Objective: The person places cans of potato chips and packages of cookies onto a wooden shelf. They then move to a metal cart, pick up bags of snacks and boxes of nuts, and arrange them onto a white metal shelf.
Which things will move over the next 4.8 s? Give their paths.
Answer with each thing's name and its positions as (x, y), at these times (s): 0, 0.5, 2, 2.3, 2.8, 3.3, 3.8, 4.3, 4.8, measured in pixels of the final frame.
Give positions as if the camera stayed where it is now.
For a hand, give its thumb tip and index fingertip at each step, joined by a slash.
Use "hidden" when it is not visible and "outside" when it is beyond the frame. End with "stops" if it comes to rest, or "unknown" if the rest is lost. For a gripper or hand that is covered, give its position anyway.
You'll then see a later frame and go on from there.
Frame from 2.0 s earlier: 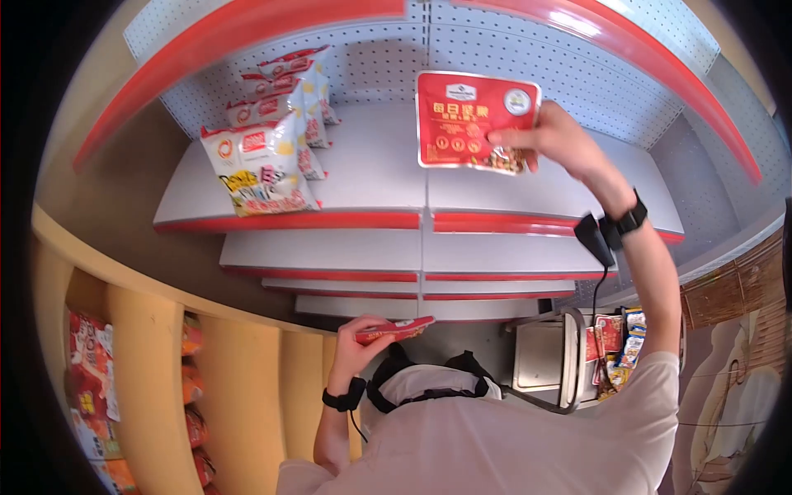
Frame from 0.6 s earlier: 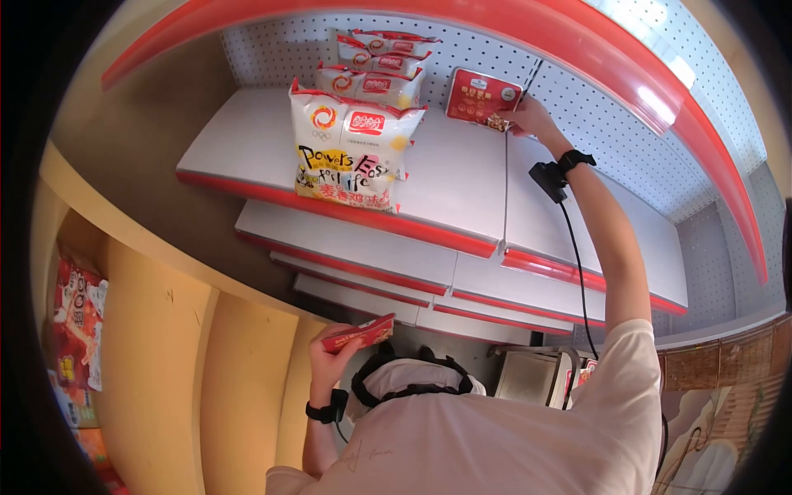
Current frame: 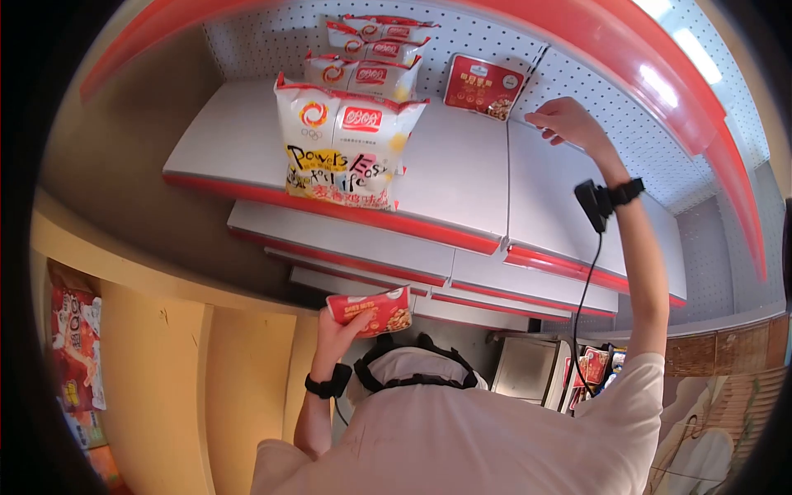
red nut pouch: (370, 312) (422, 291) (503, 105) (489, 98) (487, 92) stops
left hand: (368, 312)/(363, 302) (417, 291)/(415, 278) (380, 330)/(371, 329) (369, 354)/(362, 357) (357, 366)/(356, 370) (356, 355)/(355, 360) (356, 362)/(352, 366) (351, 358)/(348, 364) (350, 355)/(345, 358)
right hand: (526, 116)/(541, 129) (515, 277)/(516, 262) (522, 118)/(522, 121) (508, 109)/(505, 108) (501, 106)/(505, 92) (504, 104)/(508, 89) (506, 105)/(509, 97) (522, 120)/(534, 133) (555, 146)/(553, 146)

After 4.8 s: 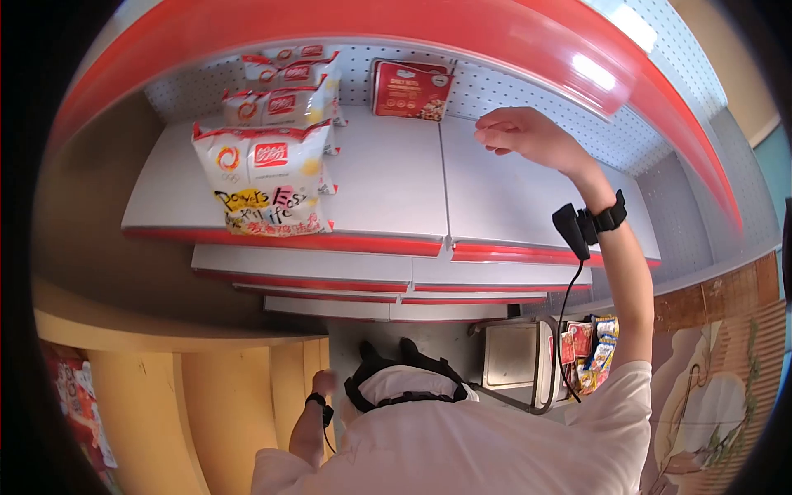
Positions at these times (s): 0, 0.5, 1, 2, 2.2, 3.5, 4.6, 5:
red nut pouch: hidden hidden (603, 355) (566, 348) (565, 349) (561, 363) (576, 359) (562, 372)
left hand: (333, 374)/(329, 377) (349, 367)/(347, 370) (389, 365)/(387, 367) (479, 380)/(473, 378) (471, 383)/(465, 382) (485, 381)/(481, 380) (539, 363)/(532, 365) (536, 367)/(531, 359)
right hand: (480, 135)/(482, 134) (560, 253)/(552, 230) (573, 348)/(571, 341) (553, 355)/(569, 343) (554, 356)/(567, 346) (551, 370)/(562, 362) (568, 359)/(570, 350) (550, 375)/(547, 368)

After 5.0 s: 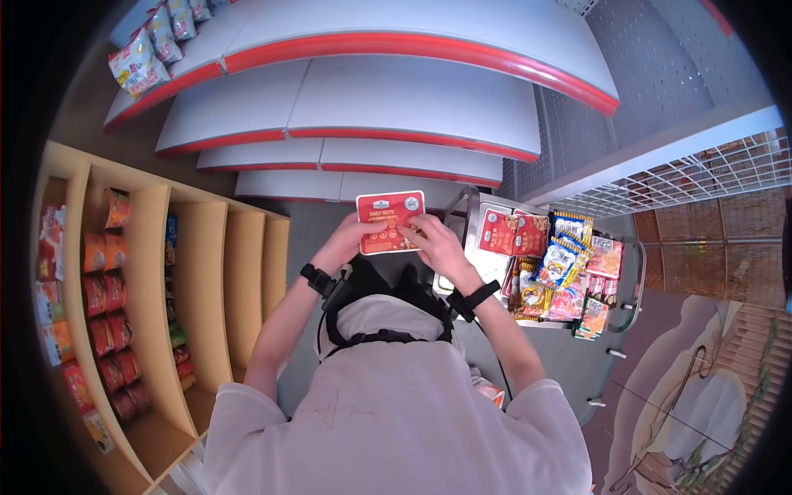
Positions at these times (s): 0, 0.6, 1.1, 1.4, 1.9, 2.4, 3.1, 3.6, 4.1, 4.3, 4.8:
red nut pouch: (391, 222) (347, 237) (332, 243) (339, 231) (348, 231) (361, 224) (359, 211) (356, 211) (386, 196) (404, 197) (407, 197)
red nut pouch: (499, 231) (499, 231) (504, 229) (501, 232) (500, 244) (496, 221) (413, 196) (397, 212) (408, 221) (420, 223) (421, 223)
left hand: (386, 221)/(391, 215) (335, 237)/(334, 228) (318, 245)/(316, 239) (325, 234)/(325, 228) (343, 231)/(343, 227) (361, 218)/(363, 217) (367, 196)/(373, 197) (381, 200)/(383, 198) (394, 212)/(393, 202) (407, 220)/(405, 207) (407, 222)/(404, 207)
right hand: (420, 246)/(404, 227) (496, 232)/(518, 222) (487, 241)/(518, 228) (490, 244)/(516, 238) (493, 252)/(509, 244) (505, 228)/(506, 225) (442, 202)/(443, 197) (418, 222)/(425, 216) (415, 235)/(429, 232) (422, 238)/(437, 238) (491, 225)/(498, 228)

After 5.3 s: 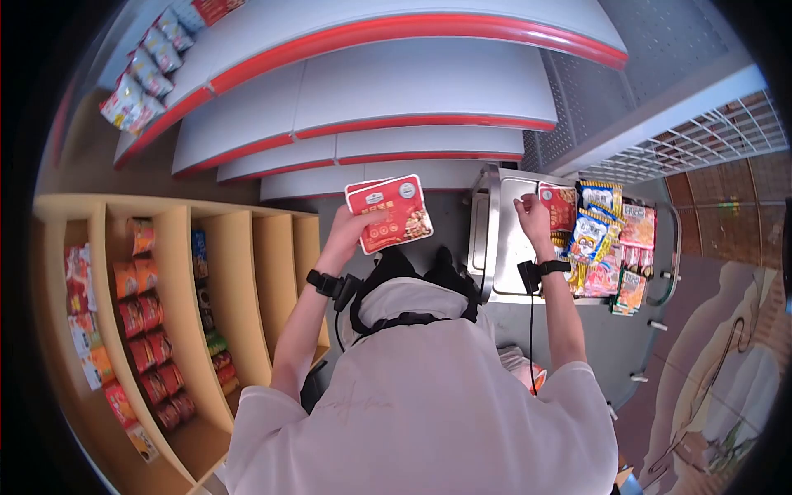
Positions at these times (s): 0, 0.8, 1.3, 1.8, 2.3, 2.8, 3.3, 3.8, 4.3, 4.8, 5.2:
red nut pouch: (365, 192) (357, 184) (342, 207) (325, 259) (294, 240) (282, 236) (280, 251) (267, 239) (246, 222) (216, 189) (202, 174)
red nut pouch: (391, 214) (402, 201) (452, 157) (491, 103) (323, 15) (174, 24) (192, 12) (189, 14) (187, 17) stops
left hand: (382, 212)/(383, 203) (390, 203)/(384, 184) (344, 208)/(338, 199) (326, 262)/(318, 253) (297, 242)/(290, 239) (283, 239)/(280, 236) (283, 252)/(280, 249) (269, 238)/(267, 234) (247, 221)/(245, 216) (212, 189)/(217, 182) (191, 166)/(201, 163)
right hand: (516, 200)/(523, 200) (418, 215)/(422, 190) (463, 172)/(465, 156) (517, 115)/(515, 105) (405, 12)/(418, 8) (212, 4)/outside outside (216, 4)/outside (214, 4)/outside (182, 31)/(207, 15) (202, 149)/(210, 136)

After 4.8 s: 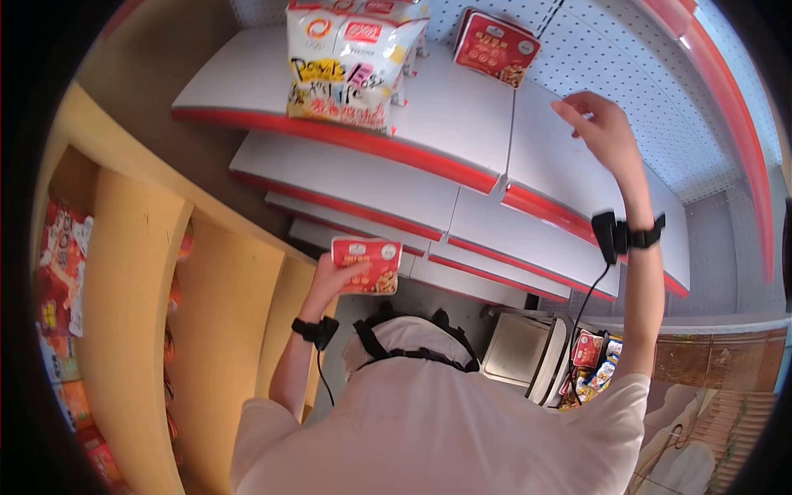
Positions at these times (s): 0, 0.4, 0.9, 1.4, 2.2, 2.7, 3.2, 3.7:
red nut pouch: (366, 266) (401, 261) (403, 264) (452, 203) (504, 55) (502, 53) stops
left hand: (365, 266)/(363, 254) (387, 240)/(393, 240) (382, 241)/(394, 245) (365, 258)/(372, 259) (333, 343)/(334, 347) (333, 320)/(336, 326) (333, 331)/(333, 337) (333, 329)/(335, 332)
right hand: (555, 108)/(565, 112) (463, 256)/(467, 241) (418, 280)/(416, 266) (466, 220)/(469, 209) (511, 67)/(523, 77) (513, 70)/(523, 76) (514, 69)/(530, 79) (513, 71)/(531, 81)

